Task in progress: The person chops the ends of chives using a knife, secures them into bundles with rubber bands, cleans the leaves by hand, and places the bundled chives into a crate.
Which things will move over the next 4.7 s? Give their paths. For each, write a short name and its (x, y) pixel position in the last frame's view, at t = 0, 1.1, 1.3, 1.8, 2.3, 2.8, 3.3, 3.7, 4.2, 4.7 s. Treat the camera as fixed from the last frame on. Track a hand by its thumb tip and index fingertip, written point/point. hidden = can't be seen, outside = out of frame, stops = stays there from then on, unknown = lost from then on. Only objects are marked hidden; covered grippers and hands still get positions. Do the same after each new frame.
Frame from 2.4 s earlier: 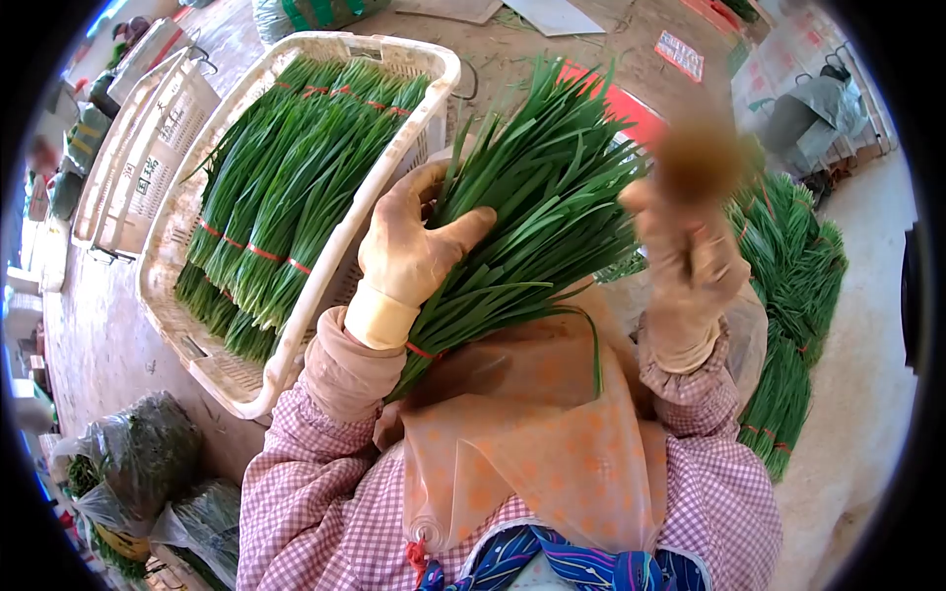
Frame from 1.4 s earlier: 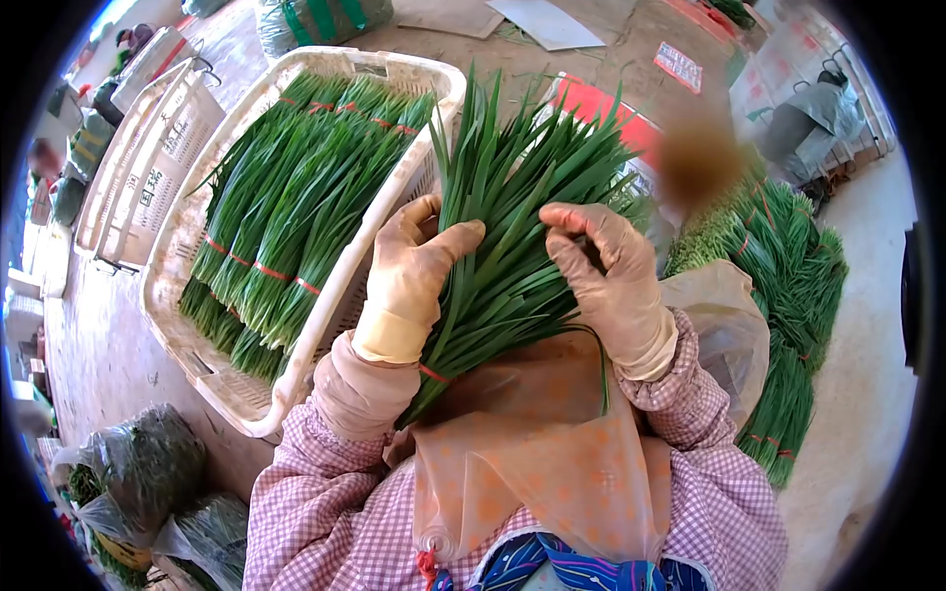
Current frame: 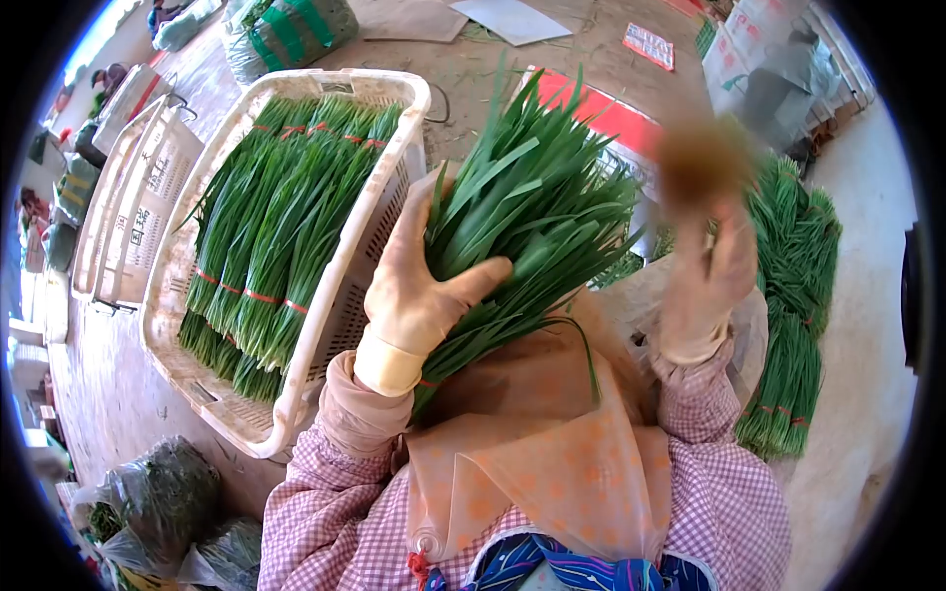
banded bundle of green chives: (510, 244) (464, 246) (469, 250) (476, 244) (494, 247) (469, 250) (453, 213) (482, 270) (498, 255) (496, 299)
left hand: (490, 255)/(445, 186) (442, 235)/(437, 214) (446, 232)/(441, 213) (453, 233)/(439, 209) (488, 258)/(441, 183) (447, 249)/(415, 175) (447, 233)/(442, 208) (459, 259)/(446, 220) (456, 300)/(425, 239) (427, 399)/(390, 295)
right hand: (668, 206)/(682, 181) (516, 238)/(512, 220) (517, 251)/(516, 231) (561, 192)/(556, 197) (496, 322)/(506, 278) (513, 308)/(517, 284) (466, 285)/(452, 247) (522, 293)/(520, 251) (558, 292)/(534, 240) (583, 259)/(571, 227)

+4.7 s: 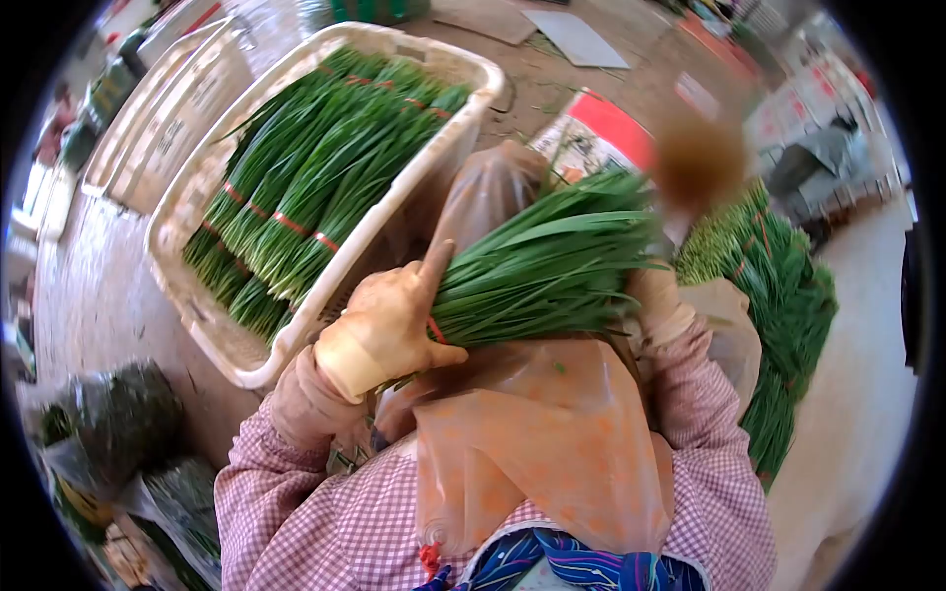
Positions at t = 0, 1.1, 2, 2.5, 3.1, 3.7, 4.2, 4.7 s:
banded bundle of green chives: (532, 278) (539, 205) (623, 183) (639, 176) (611, 155) (580, 222) (561, 221) (567, 191)
steel cleaver: hidden (659, 257) (659, 257) (659, 257) (659, 257) (653, 262) (664, 227) (601, 228)
left hand: (451, 355)/(443, 244) (497, 290)/(466, 225) (619, 190)/(621, 153) (687, 172)/(679, 106) (639, 167)/(633, 152) (582, 238)/(580, 206) (577, 251)/(579, 206) (579, 196)/(577, 180)
right hand: (610, 266)/(607, 234) (552, 278)/(586, 200) (654, 186)/(658, 169) (712, 161)/(699, 153) (730, 198)/(729, 208) (645, 306)/(662, 285) (649, 261)/(655, 257) (593, 268)/(590, 254)

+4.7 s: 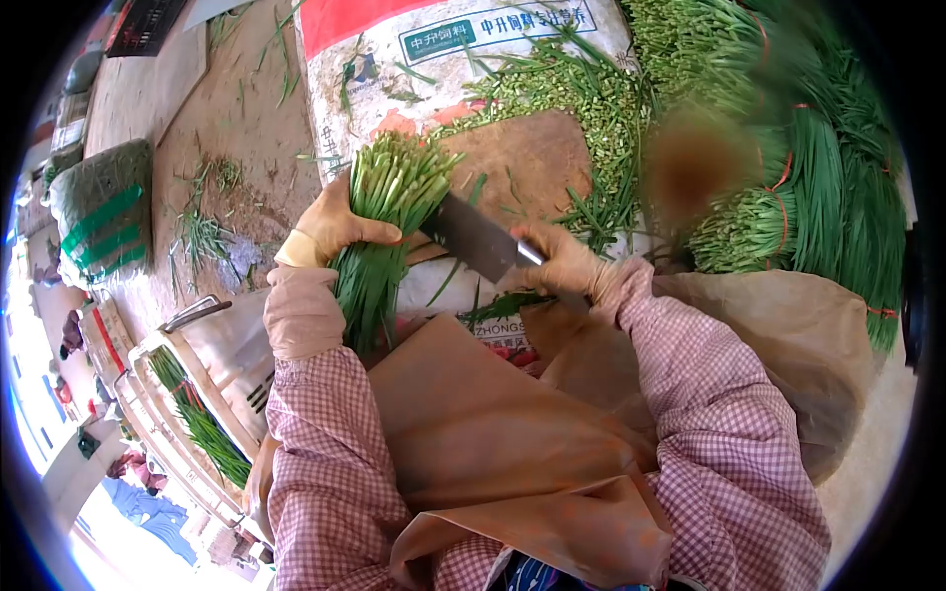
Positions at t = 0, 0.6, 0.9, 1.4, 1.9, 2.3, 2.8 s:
banded bundle of green chives: (381, 236) (365, 256) (380, 262) (405, 266) (411, 270) (419, 267) (421, 245)
steel cleaver: (473, 238) (610, 113) (611, 123) (611, 123) (611, 123) (611, 123) (611, 114)
left hand: (396, 236)/(383, 174) (330, 241)/(351, 191) (346, 245)/(374, 195) (374, 230)/(407, 200) (386, 230)/(421, 206) (392, 232)/(424, 203) (433, 222)/(441, 183)
right hand: (521, 281)/(503, 249) (633, 162)/(646, 128) (428, 225)/(416, 195) (482, 246)/(479, 219) (519, 182)/(508, 204) (455, 232)/(459, 228) (647, 160)/(655, 124)

